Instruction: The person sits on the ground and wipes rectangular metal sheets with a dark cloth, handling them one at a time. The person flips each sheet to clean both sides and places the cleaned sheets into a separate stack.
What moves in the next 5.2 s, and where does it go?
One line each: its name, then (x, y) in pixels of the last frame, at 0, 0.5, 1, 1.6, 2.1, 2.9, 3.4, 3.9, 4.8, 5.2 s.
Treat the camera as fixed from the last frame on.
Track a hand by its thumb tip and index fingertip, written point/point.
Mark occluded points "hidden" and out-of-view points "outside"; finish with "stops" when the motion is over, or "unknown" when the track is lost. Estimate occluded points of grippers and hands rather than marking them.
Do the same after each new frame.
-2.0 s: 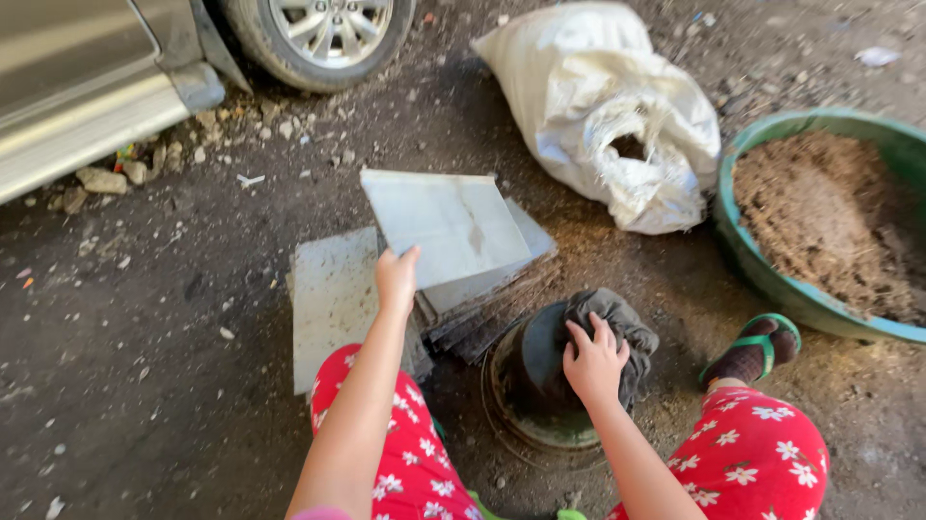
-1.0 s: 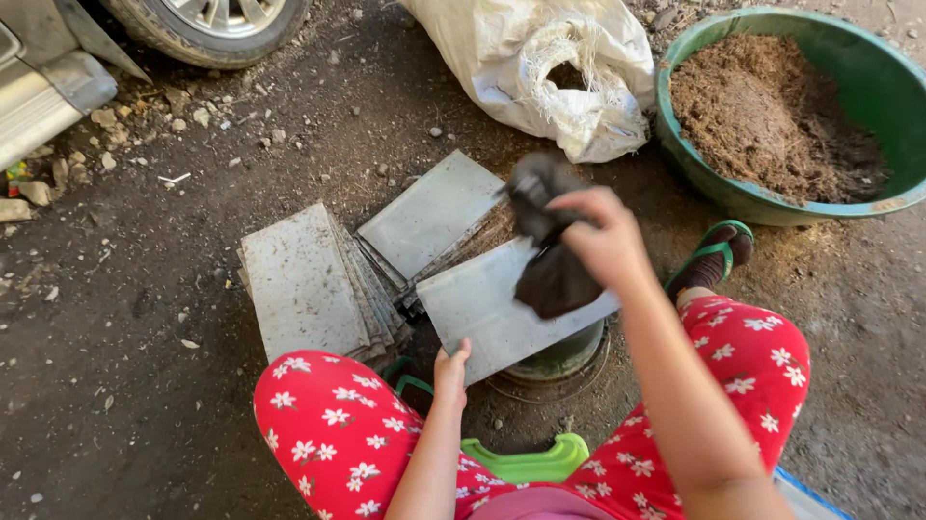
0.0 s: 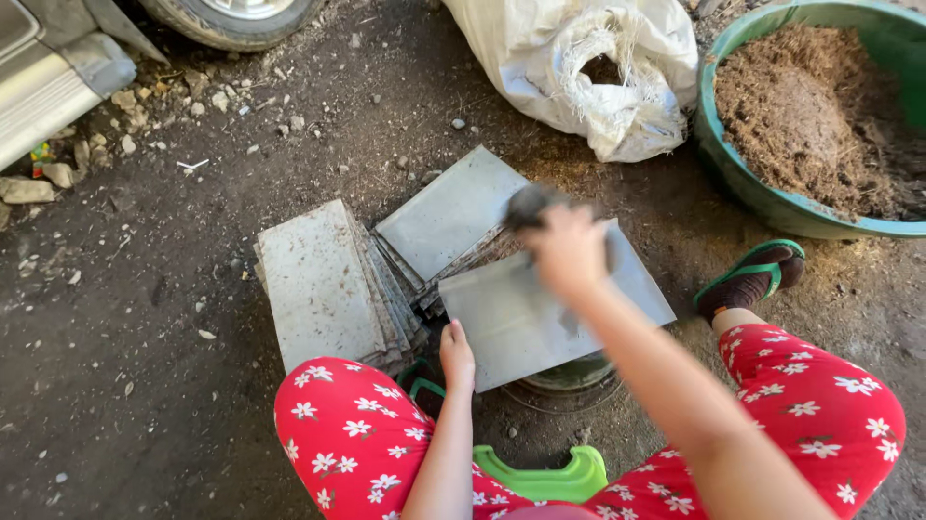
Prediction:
heat-stained metal sheet: (553, 306) (548, 317) (568, 307) (599, 332) (599, 332) (581, 314) (560, 306) (573, 297) (573, 305) (561, 307)
dark cloth: (547, 224) (620, 236) (663, 214) (609, 216) (585, 198) (727, 187) (719, 198) (541, 295) (557, 306) (699, 301)
left hand: (457, 323)/(461, 329) (461, 336)/(464, 343) (506, 382)/(506, 392) (638, 260)/(622, 217) (544, 218)/(550, 181) (621, 286)/(640, 234) (494, 242)/(458, 245) (470, 319)/(468, 321) (465, 316)/(460, 319) (457, 300)/(458, 304)
right hand: (549, 262)/(528, 248) (597, 245)/(580, 232) (677, 208)/(658, 184) (632, 207)/(630, 182) (619, 173)/(599, 162) (789, 178)/(758, 155) (765, 197)/(770, 159) (504, 327)/(487, 299) (530, 333)/(514, 306) (691, 299)/(692, 282)

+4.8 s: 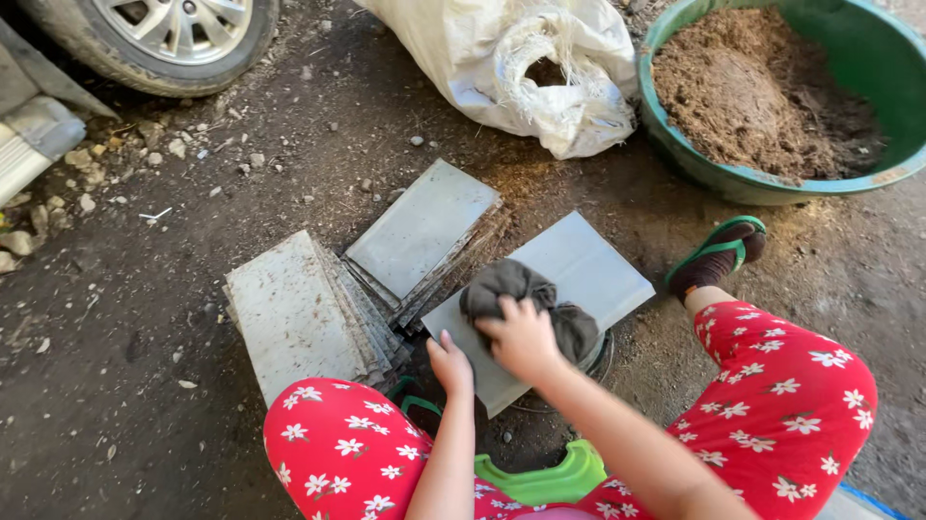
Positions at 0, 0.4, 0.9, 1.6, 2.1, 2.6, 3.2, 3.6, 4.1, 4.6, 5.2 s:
heat-stained metal sheet: (547, 303) (535, 306) (511, 254) (534, 254) (543, 301) (550, 293) (536, 303) (521, 312) (519, 314) (521, 299) (524, 297)
dark cloth: (527, 306) (664, 283) (632, 198) (650, 245) (679, 243) (494, 311) (636, 242) (544, 271) (638, 269) (631, 251) (659, 245)
left hand: (443, 328)/(440, 332) (432, 314)/(435, 318) (421, 282)/(418, 282) (428, 319)/(429, 311) (442, 361)/(441, 343) (456, 335)/(461, 329) (458, 344)/(460, 342) (440, 331)/(444, 334) (438, 343)/(443, 344) (541, 437)/(545, 430) (515, 250)/(489, 204)
right hand: (505, 337)/(485, 313) (656, 281)/(655, 264) (626, 246)/(615, 213) (669, 217)/(659, 192) (673, 251)/(665, 225) (468, 334)/(450, 316) (626, 234)/(617, 220) (546, 291)/(528, 285) (621, 275)/(607, 259) (670, 225)/(660, 204) (680, 233)/(679, 201)

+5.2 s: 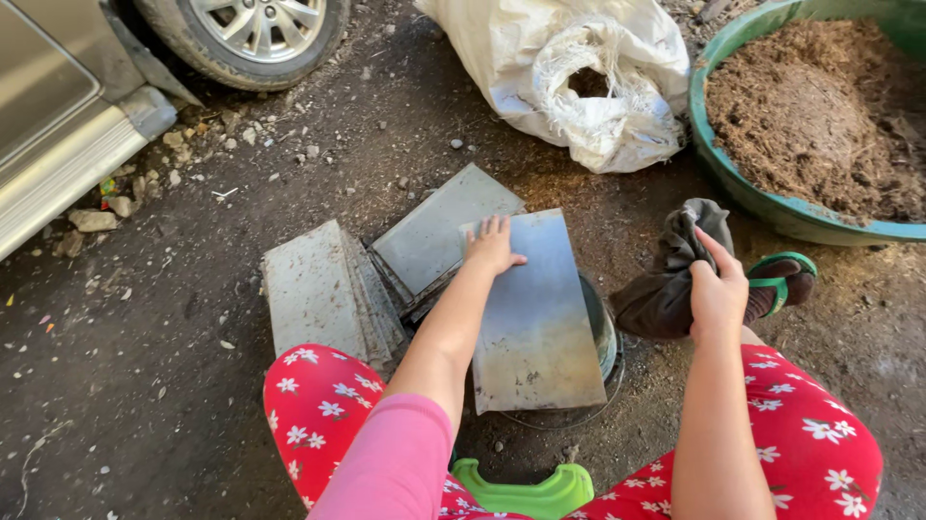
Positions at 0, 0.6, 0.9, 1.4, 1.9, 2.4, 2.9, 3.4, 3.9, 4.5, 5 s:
heat-stained metal sheet: (535, 311) (551, 345) (568, 358) (535, 345) (536, 333) (532, 326) (527, 298) (517, 300) (519, 290) (517, 296) (531, 282)
dark cloth: (671, 274) (651, 277) (525, 320) (628, 272) (525, 297) (659, 305) (563, 202) (663, 243) (620, 312) (608, 284) (544, 328)
left hand: (529, 262)/(508, 213) (477, 325)/(438, 315) (461, 326)/(459, 336) (438, 334)/(444, 342) (441, 323)/(442, 336) (443, 321)/(443, 332) (430, 290)/(428, 282) (407, 301)/(409, 293) (411, 306)/(414, 305) (438, 315)/(439, 312) (461, 341)/(469, 339)
right hand: (696, 265)/(699, 230) (651, 275)/(645, 244) (505, 342)/(490, 322) (606, 282)/(598, 263) (506, 315)/(501, 304) (649, 306)/(645, 282) (560, 254)/(536, 215) (665, 248)/(650, 228) (640, 275)/(638, 254) (612, 303)/(596, 274) (520, 364)/(498, 351)

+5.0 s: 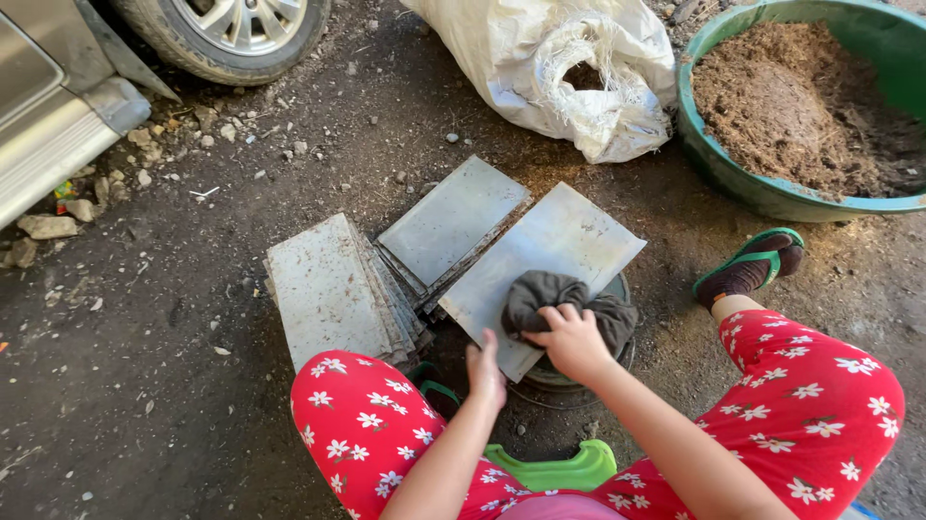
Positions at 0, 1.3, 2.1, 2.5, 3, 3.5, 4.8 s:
heat-stained metal sheet: (543, 269) (605, 297) (734, 243) outside outside outside outside
dark cloth: (564, 311) (724, 185) (646, 254) (612, 285) stops
left hand: (480, 329)/(486, 327) (485, 362)/(497, 363) (526, 331)/(535, 302) (439, 259)/(433, 256) (422, 292)/(417, 277) (422, 304)/(417, 286) (461, 294)/(459, 282)
right hand: (548, 345)/(524, 334) (725, 202)/(716, 176) (745, 294)/(739, 271) outside outside outside outside

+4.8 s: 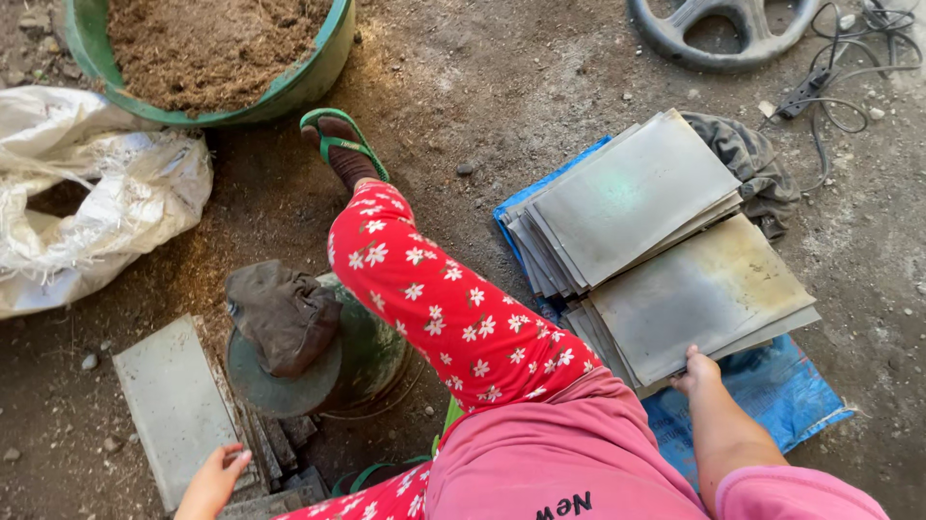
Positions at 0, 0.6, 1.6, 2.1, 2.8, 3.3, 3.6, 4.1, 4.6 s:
heat-stained metal sheet: (700, 298) (751, 286) (751, 286) hidden hidden hidden hidden hidden hidden
dark cloth: (281, 316) (281, 316) (281, 316) (281, 316) (281, 316) (281, 316) (281, 316) (281, 316) (274, 297)
gray metal sheet: (634, 196) (649, 192) (677, 217) (723, 300) (719, 291) hidden hidden hidden hidden
left hand: (259, 440)/(249, 432) (266, 441)/(253, 431) (268, 436)/(252, 432) (275, 429)/(259, 421) (275, 451)/(265, 447) (282, 437)/(267, 433) (275, 445)/(259, 441) (240, 460)/(235, 472) (236, 449)/(232, 464)
right hand: (686, 332)/(679, 335) (635, 228)/(640, 246) (693, 265)/(685, 266) (673, 353)/(669, 354) (637, 308)/(627, 267) (625, 298)/(609, 258) (553, 227)/(541, 201) (272, 344)/(234, 314) (278, 336)/(263, 318)

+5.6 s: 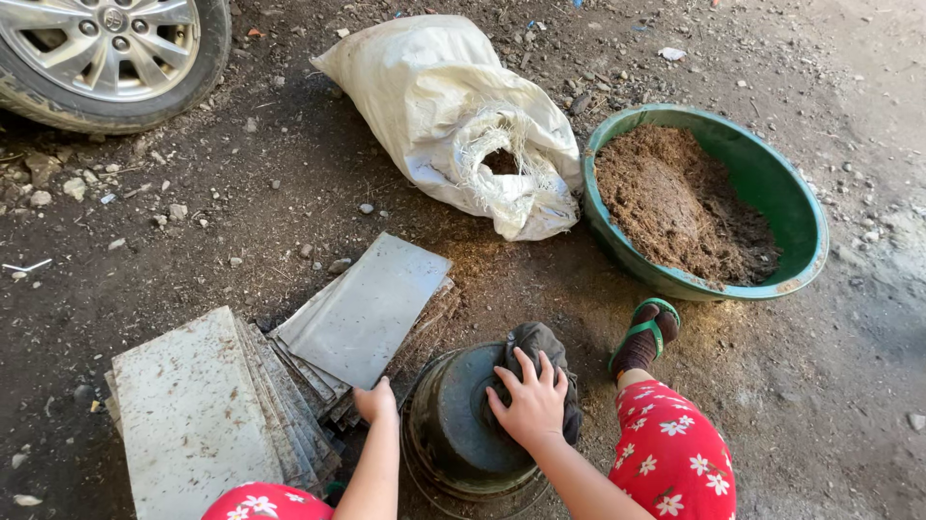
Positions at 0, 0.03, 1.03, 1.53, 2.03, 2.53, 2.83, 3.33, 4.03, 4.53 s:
gray metal sheet: (370, 309) (371, 310) (362, 291) (339, 296) (354, 308) (353, 312) (358, 315) (359, 318) (342, 288) (367, 305)
left hand: (384, 366)/(359, 373) (383, 366)/(363, 372) (337, 327)/(323, 325) (314, 341)/(307, 328) (331, 351)/(324, 343) (335, 351)/(327, 343) (339, 352)/(330, 345) (342, 353)/(333, 347) (328, 337)/(317, 336) (342, 335)/(329, 333)

